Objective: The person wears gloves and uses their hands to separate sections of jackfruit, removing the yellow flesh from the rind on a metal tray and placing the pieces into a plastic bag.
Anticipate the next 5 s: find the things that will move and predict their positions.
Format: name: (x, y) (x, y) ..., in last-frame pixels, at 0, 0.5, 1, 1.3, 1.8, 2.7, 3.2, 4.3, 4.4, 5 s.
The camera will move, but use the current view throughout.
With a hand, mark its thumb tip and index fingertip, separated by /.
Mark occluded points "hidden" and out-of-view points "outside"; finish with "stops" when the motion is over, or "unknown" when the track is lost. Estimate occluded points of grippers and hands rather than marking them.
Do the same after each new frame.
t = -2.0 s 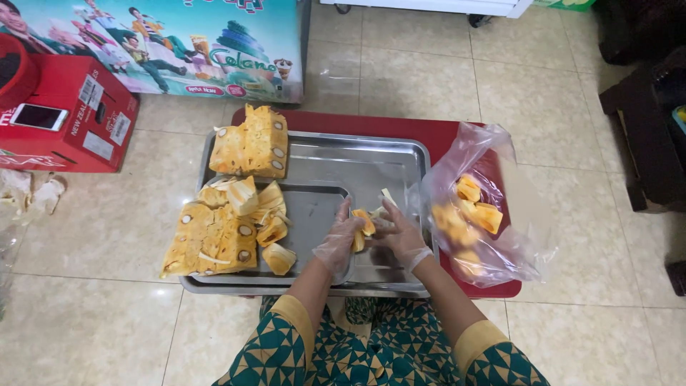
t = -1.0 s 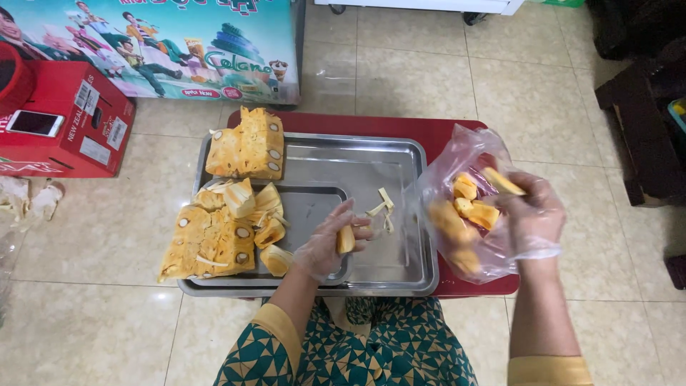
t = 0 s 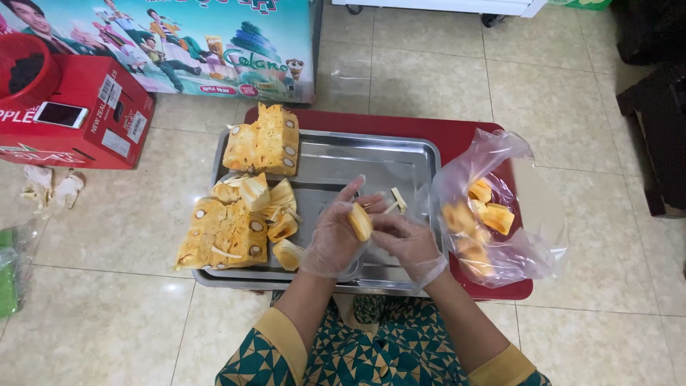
yellow jackfruit pod: (360, 222) (363, 220) (365, 222) (367, 223) (366, 220) (366, 226) (371, 228) (409, 217) (409, 217) (428, 214)
left hand: (351, 209)/(361, 177) (356, 211)/(359, 172) (366, 220)/(369, 174) (363, 218)/(368, 173) (357, 211)/(360, 168) (360, 220)/(364, 173) (353, 218)/(363, 171) (391, 201)/(406, 149) (392, 199)/(408, 149) (414, 193)/(420, 152)
right hand: (369, 233)/(370, 216) (365, 228)/(368, 217) (371, 229)/(369, 220) (373, 229)/(375, 220) (370, 235)/(373, 216) (373, 243)/(373, 231) (377, 241)/(379, 230) (418, 239)/(425, 218) (419, 238)/(426, 218) (429, 236)/(438, 209)

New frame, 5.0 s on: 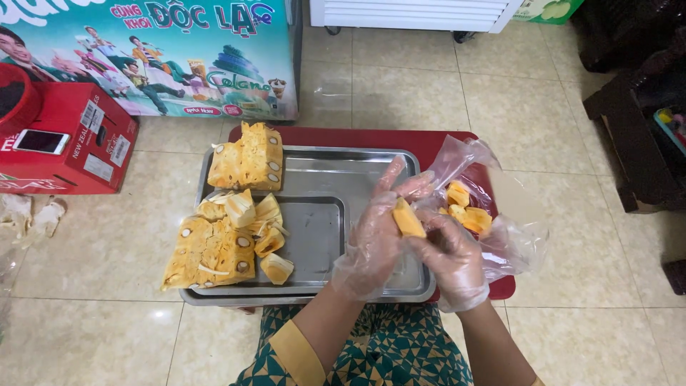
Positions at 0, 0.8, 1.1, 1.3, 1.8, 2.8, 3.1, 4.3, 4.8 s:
yellow jackfruit pod: (407, 220) (471, 212) (504, 188) hidden hidden hidden hidden hidden hidden
pale fibrous jackfruit pod: (277, 268) (277, 268) (278, 265) (279, 264) (274, 263) (308, 261) (338, 249) (362, 248) (361, 249)
left hand: (392, 200)/(397, 162) (357, 207)/(362, 187) (292, 235)/(295, 222) (268, 243)/(261, 229) (285, 266)/(263, 260) (322, 266)/(302, 245) (338, 246)/(333, 230) (362, 246)/(357, 219) (360, 247)/(357, 217)
right hand: (410, 241)/(417, 214) (475, 220)/(469, 217) (506, 193)/(509, 190) (476, 198)/(474, 190) (490, 190)/(490, 184) (362, 262)/(358, 245) (354, 257)/(351, 239) (379, 257)/(378, 244) (380, 254)/(377, 244)

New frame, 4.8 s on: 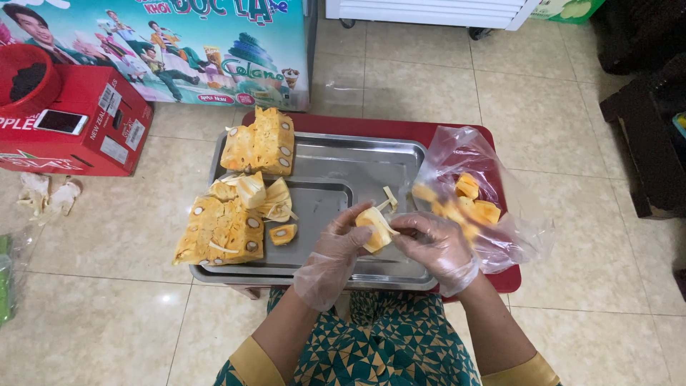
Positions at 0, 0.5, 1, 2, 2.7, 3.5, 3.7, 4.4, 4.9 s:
pale fibrous jackfruit pod: (374, 229) (380, 236) (370, 223) (359, 223) (370, 208) (371, 213) (371, 214) (362, 221) (370, 223)
left hand: (373, 229)/(370, 202) (370, 244)/(364, 194) (361, 238)/(365, 192) (350, 219)/(363, 201) (356, 203)/(363, 189) (364, 213)/(367, 192) (360, 212)/(366, 192) (346, 212)/(357, 194) (357, 226)/(365, 198)
right hand: (392, 238)/(389, 228) (400, 209)/(413, 207) (400, 222)/(402, 214) (403, 207)/(403, 205) (376, 227)/(379, 219) (383, 232)/(382, 225) (384, 229)/(384, 225) (399, 210)/(407, 209) (382, 212)/(380, 200)

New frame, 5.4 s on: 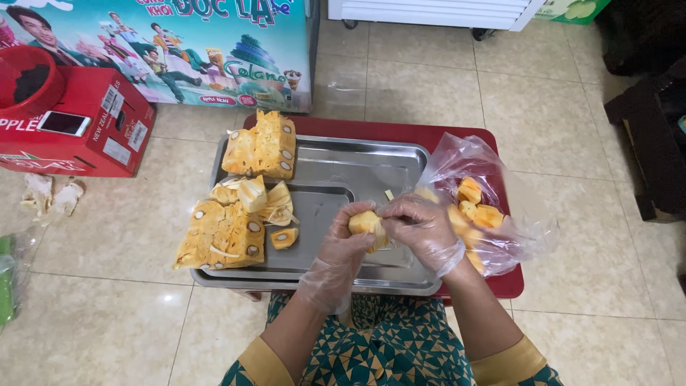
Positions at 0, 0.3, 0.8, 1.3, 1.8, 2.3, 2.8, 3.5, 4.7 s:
pale fibrous jackfruit pod: (367, 227) (365, 224) (341, 213) (353, 214) (358, 215) (363, 216) (362, 218) (367, 220) (366, 226)
left hand: (375, 238)/(367, 210) (366, 226)/(360, 200) (325, 207)/(338, 196) (335, 206)/(351, 197) (347, 213)/(349, 194) (352, 218)/(352, 195) (347, 220)/(349, 197) (358, 226)/(356, 199) (347, 222)/(358, 203)
right hand: (380, 223)/(382, 218) (384, 216)/(388, 214) (398, 223)/(396, 212) (371, 221)/(373, 216) (374, 224)/(376, 216) (379, 227)/(380, 217) (388, 226)/(392, 220) (383, 222)/(385, 222) (409, 215)/(415, 215)

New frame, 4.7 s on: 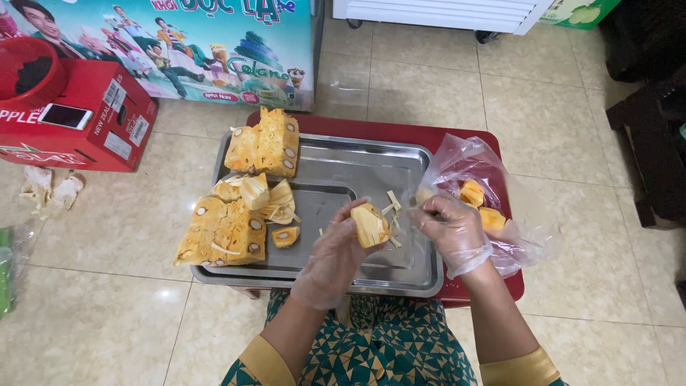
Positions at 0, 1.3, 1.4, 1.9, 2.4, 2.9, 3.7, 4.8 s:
pale fibrous jackfruit pod: (370, 225) (362, 222) (362, 223) (362, 225) (368, 224) (367, 228) (363, 219) (357, 218)
left hand: (351, 220)/(362, 202) (374, 234)/(369, 211) (377, 237)/(372, 213) (378, 231)/(373, 214) (386, 228)/(380, 214) (389, 227)/(379, 220) (382, 221)/(370, 211) (358, 209)/(351, 202)
right hand: (412, 215)/(419, 215) (371, 228)/(373, 211) (371, 229)/(373, 211) (374, 238)/(370, 208) (380, 233)/(374, 207) (379, 245)/(376, 210) (376, 226)/(373, 209) (368, 237)/(365, 220)

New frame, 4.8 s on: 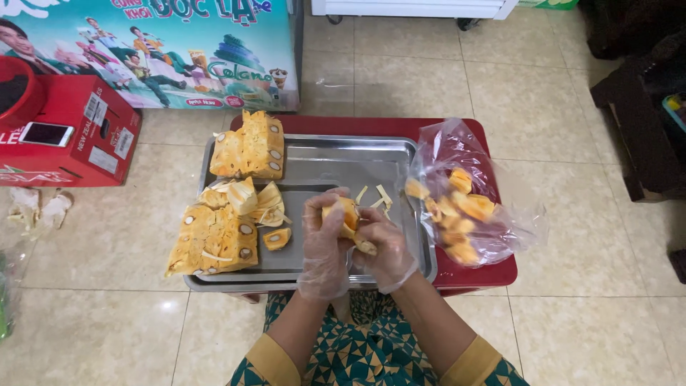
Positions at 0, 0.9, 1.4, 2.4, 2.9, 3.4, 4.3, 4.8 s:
pale fibrous jackfruit pod: (342, 218) (323, 218) (346, 222) (347, 237) (355, 237) (361, 235) (359, 241) (361, 242)
left hand: (340, 208)/(333, 202) (302, 207)/(317, 197) (345, 235)/(343, 194) (368, 252)/(358, 216) (373, 245)/(357, 214) (379, 244)/(359, 215) (358, 219)/(350, 218) (363, 221)/(353, 221)
right hand: (355, 235)/(352, 218) (373, 211)/(372, 199) (359, 216)/(356, 212) (364, 237)/(360, 224) (365, 232)/(361, 218) (378, 230)/(365, 217) (369, 232)/(360, 223) (371, 232)/(362, 223)

